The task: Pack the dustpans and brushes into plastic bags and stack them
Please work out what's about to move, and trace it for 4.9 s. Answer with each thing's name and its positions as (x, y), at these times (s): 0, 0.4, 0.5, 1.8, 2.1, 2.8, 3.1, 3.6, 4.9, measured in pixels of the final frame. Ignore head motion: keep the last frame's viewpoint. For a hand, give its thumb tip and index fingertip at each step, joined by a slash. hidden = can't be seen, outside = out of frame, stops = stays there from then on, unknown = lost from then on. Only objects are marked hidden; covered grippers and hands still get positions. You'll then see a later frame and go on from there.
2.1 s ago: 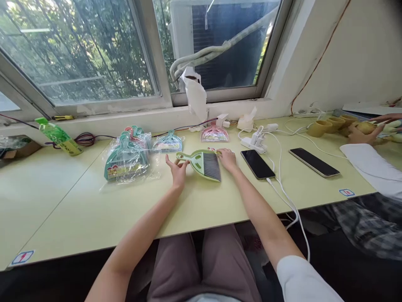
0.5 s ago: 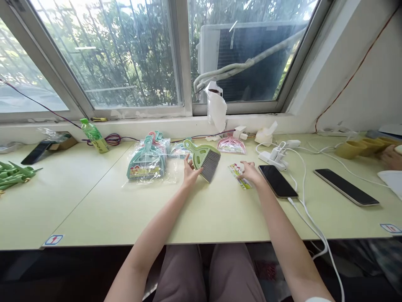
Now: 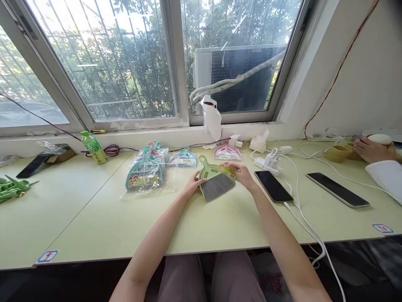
green dustpan and brush set: (215, 180) (208, 179) (208, 178) (205, 172) (204, 172) (203, 172) (203, 171) (207, 167) (209, 171)
colorful printed label card: (229, 172) (209, 187) (210, 189) (206, 179) (205, 179) (206, 179) (205, 178) (212, 173) (215, 175)
left hand: (208, 179)/(205, 170) (205, 177)/(201, 168) (206, 180)/(199, 167) (198, 170)/(187, 166) (199, 172)/(193, 165) (201, 177)/(193, 165) (202, 177)/(193, 164) (205, 176)/(192, 163) (174, 173)/(172, 173)
right hand: (229, 168)/(225, 167) (214, 180)/(208, 176) (213, 181)/(208, 176) (211, 179)/(210, 170) (210, 181)/(210, 172) (211, 181)/(209, 171) (212, 178)/(211, 167) (212, 174)/(214, 171) (216, 177)/(217, 173)

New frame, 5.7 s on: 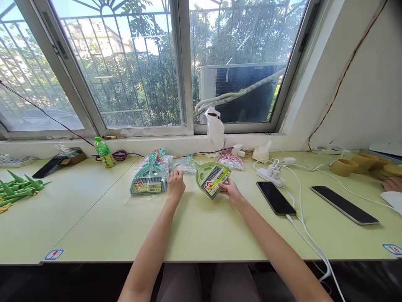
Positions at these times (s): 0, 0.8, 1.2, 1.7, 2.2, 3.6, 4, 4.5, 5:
clear plastic bag: (160, 174) (164, 171) (171, 168) (179, 165) (185, 167) (199, 165) (199, 167) (203, 167) (204, 169)
left hand: (179, 180)/(182, 175) (177, 177)/(179, 178) (181, 175)/(182, 176) (181, 171)/(165, 168) (181, 174)/(173, 165) (207, 181)/(205, 176) (210, 182)/(207, 178) (212, 182)/(206, 177) (214, 186)/(205, 177)
right hand: (217, 183)/(220, 179) (216, 186)/(216, 181) (217, 188)/(218, 183) (215, 185)/(217, 181) (218, 183)/(221, 179) (217, 181)/(222, 175) (218, 182)/(223, 169) (218, 181)/(228, 170) (221, 178)/(225, 174)

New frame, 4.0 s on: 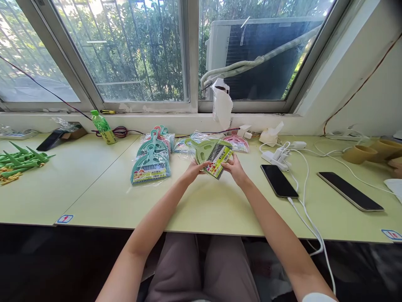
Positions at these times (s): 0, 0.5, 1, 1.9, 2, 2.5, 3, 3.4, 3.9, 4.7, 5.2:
green dustpan and brush set: (212, 156) (216, 156) (215, 158) (222, 151) (219, 152) (224, 151) (221, 153) (219, 153) (218, 153) (222, 148) (211, 154)
colorful printed label card: (219, 162) (222, 160) (220, 163) (227, 159) (225, 160) (229, 158) (226, 159) (224, 159) (223, 160) (226, 155) (215, 162)
clear plastic bag: (201, 146) (206, 146) (207, 148) (220, 144) (217, 146) (224, 148) (222, 151) (219, 153) (219, 153) (222, 150) (212, 158)
left hand: (212, 162)/(209, 159) (214, 162)/(208, 157) (216, 166)/(207, 157) (213, 161)/(210, 151) (217, 163)/(213, 153) (219, 164)/(215, 156) (222, 167)/(214, 161) (219, 166)/(212, 159) (218, 166)/(210, 158) (221, 168)/(217, 161) (207, 163)/(204, 159)
right hand: (221, 163)/(226, 150) (220, 162)/(231, 151) (223, 159)/(228, 155) (231, 156)/(239, 148) (230, 157)/(239, 149) (233, 156)/(243, 148) (231, 157)/(248, 150) (229, 156)/(242, 147) (229, 156)/(241, 147) (230, 155)/(250, 151) (223, 157)/(240, 158)

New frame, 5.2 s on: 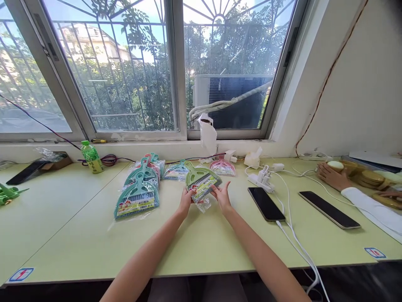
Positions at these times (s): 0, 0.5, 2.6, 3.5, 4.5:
green dustpan and brush set: (202, 180) (197, 181) (196, 185) (179, 170) (179, 170)
colorful printed label card: (205, 188) (199, 183) (195, 190) (178, 175) (178, 175)
clear plastic bag: (202, 185) (198, 183) (196, 186) (179, 171) (179, 171)
pink dustpan: (223, 168) (223, 168) (223, 168) (223, 168) (204, 196)
pink brush with white bristles: (223, 168) (223, 168) (223, 168) (223, 168) (205, 197)
colorful printed label card: (224, 171) (224, 171) (224, 171) (224, 171) (211, 201)
clear plastic bag: (223, 169) (223, 169) (223, 169) (223, 169) (206, 199)
right hand: (212, 183)/(230, 183) (221, 186)/(212, 176) (202, 193)/(211, 182) (193, 169)/(198, 166) (220, 187)/(222, 188)

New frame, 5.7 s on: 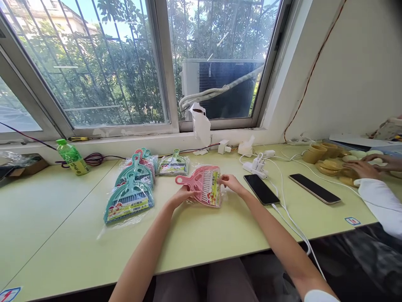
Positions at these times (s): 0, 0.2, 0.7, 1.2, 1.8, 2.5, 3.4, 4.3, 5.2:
pink dustpan: (203, 185) (204, 184) (208, 182) (225, 169) (207, 184) (209, 196) (203, 191) (203, 200) (221, 194)
pink brush with white bristles: (202, 185) (202, 184) (206, 182) (224, 169) (206, 184) (208, 195) (240, 171) (233, 196) (220, 195)
colorful printed label card: (214, 188) (214, 187) (218, 186) (232, 176) (216, 189) (233, 174) stops
clear plastic bag: (207, 186) (207, 185) (207, 183) (143, 165) (133, 184) stops
left hand: (201, 193)/(201, 187) (201, 189)/(199, 185) (203, 198)/(202, 192) (148, 173)/(144, 171) (203, 186)/(202, 183) (199, 183)/(203, 184) (190, 179)/(193, 186) (190, 186)/(187, 194) (197, 192)/(204, 190)
right hand: (216, 181)/(219, 184) (216, 181)/(219, 182) (218, 179)/(222, 177) (235, 171)/(238, 171) (217, 180)/(219, 180) (213, 180)/(214, 181) (234, 169)/(234, 173) (227, 187)/(230, 186) (211, 191)/(210, 189)

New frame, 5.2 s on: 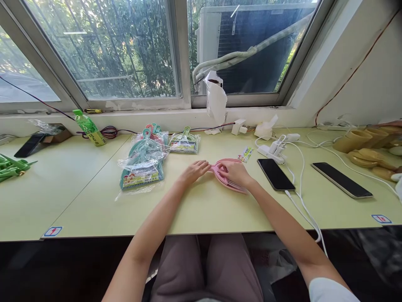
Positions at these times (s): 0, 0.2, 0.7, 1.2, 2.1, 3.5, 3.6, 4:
pink dustpan: (230, 174) (231, 174) (231, 173) (231, 174) (229, 174) (206, 160) (206, 160) (204, 152)
pink brush with white bristles: (229, 175) (229, 174) (229, 174) (229, 174) (228, 175) (206, 160) (206, 160) (204, 151)
colorful printed label card: (246, 154) (246, 154) (246, 154) (246, 154) (246, 154) (236, 156) (240, 154) (212, 159)
left hand: (205, 170)/(213, 169) (206, 170)/(213, 169) (204, 170)/(213, 170) (204, 169)/(211, 168) (208, 170)/(214, 170) (197, 159)/(197, 157) (197, 158)/(196, 156) (197, 155)/(196, 153)
right hand: (219, 170)/(219, 168) (221, 170)/(220, 168) (222, 170)/(220, 167) (220, 171)/(221, 170) (218, 172)/(219, 171) (232, 157)/(231, 159) (236, 153)/(234, 154) (202, 172)/(200, 160)

